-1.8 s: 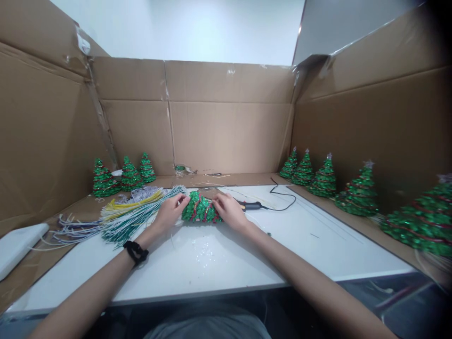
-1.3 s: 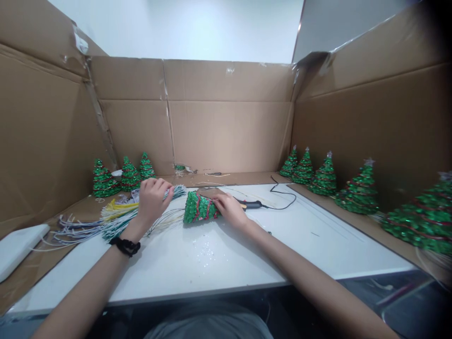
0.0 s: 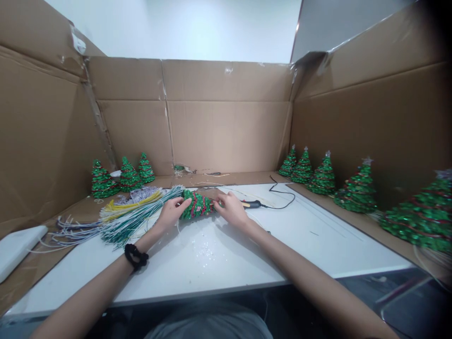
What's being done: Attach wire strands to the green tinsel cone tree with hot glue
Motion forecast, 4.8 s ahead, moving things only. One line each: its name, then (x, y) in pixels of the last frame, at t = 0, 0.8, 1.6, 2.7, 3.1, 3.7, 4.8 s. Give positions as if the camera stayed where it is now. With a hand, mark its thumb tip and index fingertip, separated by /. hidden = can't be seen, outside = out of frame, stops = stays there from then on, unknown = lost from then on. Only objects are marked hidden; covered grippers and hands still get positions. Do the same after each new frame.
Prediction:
left hand: (192, 199)/(183, 209) (195, 203)/(194, 210) (205, 216)/(206, 217) (197, 205)/(201, 204) stops

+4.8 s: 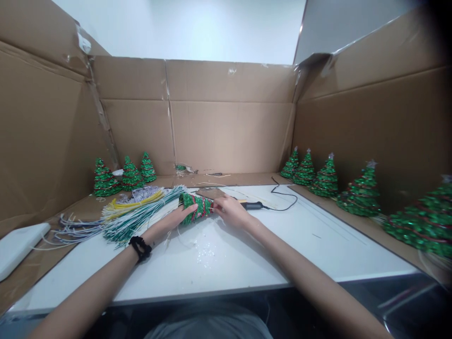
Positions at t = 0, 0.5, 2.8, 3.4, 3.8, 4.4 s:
left hand: (197, 206)/(201, 205) (198, 205)/(200, 204) (185, 203)/(190, 209) (190, 210)/(195, 209) (190, 213)/(198, 213) (197, 211)/(203, 210)

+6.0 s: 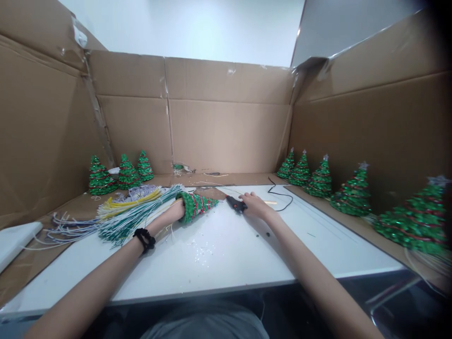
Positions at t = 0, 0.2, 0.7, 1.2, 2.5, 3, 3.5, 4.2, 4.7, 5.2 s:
black corded hot glue gun: (237, 204) (237, 204) (230, 199) (230, 202) (229, 201) (235, 195) (237, 209) stops
left hand: (193, 205)/(196, 203) (193, 203)/(197, 203) (198, 196)/(201, 194) (198, 195)/(202, 195) unknown
right hand: (250, 210)/(240, 203) (243, 209)/(240, 204) (224, 203)/(231, 204) (223, 203)/(233, 206) (223, 203)/(236, 210) (231, 197)/(237, 200) (238, 202)/(231, 196) (207, 204)/(208, 210) (223, 197)/(232, 213) (216, 198)/(210, 181)

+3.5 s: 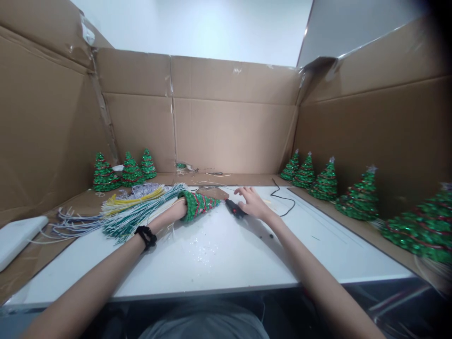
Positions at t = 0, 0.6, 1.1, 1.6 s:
left hand: (201, 201)/(204, 201) (197, 205)/(203, 206) (192, 207)/(197, 208) (197, 204)/(202, 203)
right hand: (241, 203)/(234, 196) (210, 203)/(210, 209) (226, 196)/(235, 213) (219, 197)/(213, 180)

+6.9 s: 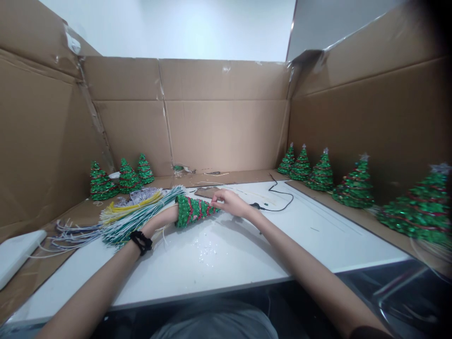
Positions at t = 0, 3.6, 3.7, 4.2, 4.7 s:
right hand: (211, 203)/(213, 207) (237, 170)/(238, 185) (239, 169)/(243, 187) (230, 176)/(234, 185) (229, 176)/(235, 192)

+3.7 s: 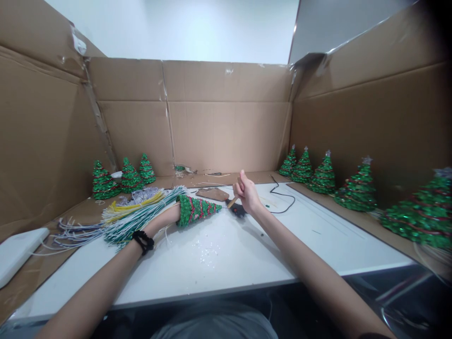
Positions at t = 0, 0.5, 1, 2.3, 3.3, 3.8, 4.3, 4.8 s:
right hand: (242, 170)/(245, 188) (232, 177)/(236, 187) (231, 177)/(237, 193) (215, 192)/(212, 191) (219, 191)/(216, 203) (216, 194)/(220, 206) (216, 195)/(214, 209) (213, 195)/(214, 214)

